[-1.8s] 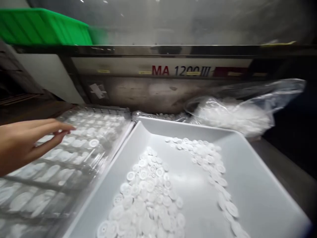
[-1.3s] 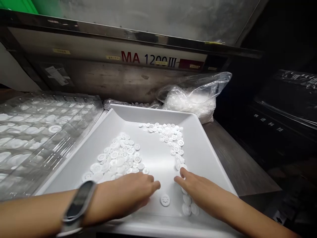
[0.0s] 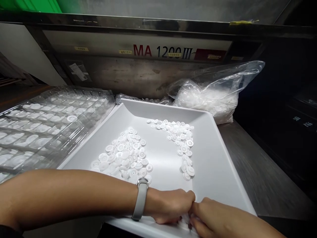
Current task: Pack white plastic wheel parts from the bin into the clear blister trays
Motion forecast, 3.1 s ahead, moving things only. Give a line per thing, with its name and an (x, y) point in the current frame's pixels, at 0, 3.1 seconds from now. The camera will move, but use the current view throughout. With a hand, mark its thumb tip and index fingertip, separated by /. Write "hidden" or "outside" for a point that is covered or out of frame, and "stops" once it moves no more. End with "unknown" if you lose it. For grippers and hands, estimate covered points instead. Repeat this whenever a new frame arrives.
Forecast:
handful of white plastic wheels: (187, 218) (183, 196)
left hand: (198, 196)/(194, 214) (169, 177)/(178, 173)

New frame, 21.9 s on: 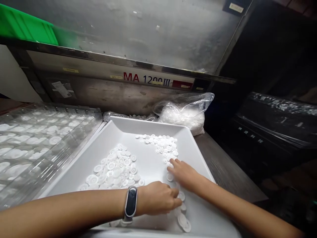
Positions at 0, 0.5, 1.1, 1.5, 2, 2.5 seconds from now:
handful of white plastic wheels: (182, 210) (174, 218) (176, 218) (162, 181) (141, 186) (148, 210)
left hand: (169, 208)/(173, 202) (171, 206)/(173, 198) (170, 229)/(170, 222) (162, 189)/(165, 180) (143, 180)/(148, 165) (145, 183)/(158, 173)
right hand: (173, 180)/(171, 174) (179, 231)/(175, 219) (180, 226)/(177, 220) (179, 228)/(182, 230) (181, 211)/(179, 216) (154, 207)/(141, 190)

